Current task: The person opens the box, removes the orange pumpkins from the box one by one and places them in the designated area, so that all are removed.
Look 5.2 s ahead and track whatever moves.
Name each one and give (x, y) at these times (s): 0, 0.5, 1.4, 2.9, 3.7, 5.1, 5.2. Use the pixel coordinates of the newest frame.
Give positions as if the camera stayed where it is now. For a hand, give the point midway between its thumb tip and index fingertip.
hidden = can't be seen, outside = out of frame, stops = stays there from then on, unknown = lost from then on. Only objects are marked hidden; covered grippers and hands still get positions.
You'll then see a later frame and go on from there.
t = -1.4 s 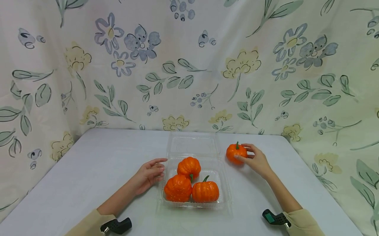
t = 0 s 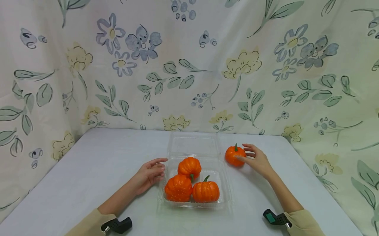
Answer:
right hand: (241, 151) (241, 148) (231, 152) (206, 182) (204, 187) stops

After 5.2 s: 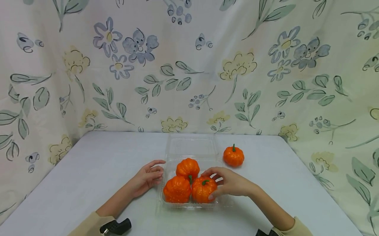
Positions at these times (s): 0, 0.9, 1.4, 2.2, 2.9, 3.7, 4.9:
small orange pumpkin: (204, 189) (206, 182) (207, 178) (212, 175) (219, 173) (226, 171) (239, 164)
right hand: (205, 188) (207, 181) (209, 178) (212, 174) (220, 171) (228, 170) (241, 162)

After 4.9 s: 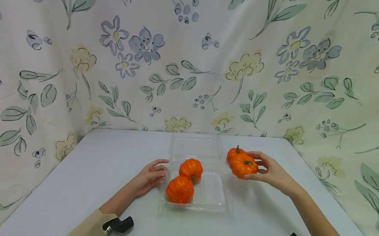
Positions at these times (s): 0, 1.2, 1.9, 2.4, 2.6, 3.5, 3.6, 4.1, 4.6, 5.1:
small orange pumpkin: (243, 166) (254, 161) (260, 158) (263, 157) (264, 157) (264, 161) stops
right hand: (246, 164) (255, 160) (262, 157) (267, 156) (268, 156) (269, 160) stops

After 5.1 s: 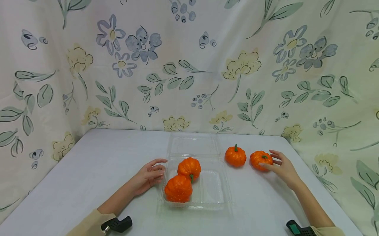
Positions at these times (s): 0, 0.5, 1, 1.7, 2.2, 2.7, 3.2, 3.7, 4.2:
right hand: (267, 158) (268, 152) (263, 149) (249, 152) (240, 155) (232, 160) (219, 162) (206, 165) (196, 167)

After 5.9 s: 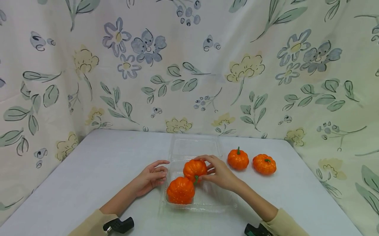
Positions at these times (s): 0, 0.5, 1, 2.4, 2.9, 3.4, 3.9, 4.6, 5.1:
small orange pumpkin: (195, 170) (200, 170) (204, 167) (214, 164) (219, 163) (224, 163) (228, 164) (235, 167) (242, 169)
right hand: (197, 170) (201, 168) (205, 166) (216, 161) (220, 162) (223, 164) (228, 164) (236, 166) (243, 167)

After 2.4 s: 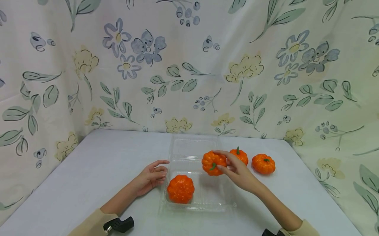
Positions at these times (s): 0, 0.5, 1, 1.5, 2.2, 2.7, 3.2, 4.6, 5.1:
small orange pumpkin: (214, 163) (218, 163) (223, 163) (228, 164) (235, 167) (241, 168) (245, 171) (244, 177) (244, 179)
right hand: (215, 161) (219, 161) (222, 164) (227, 164) (236, 166) (242, 167) (246, 169) (247, 175) (247, 178)

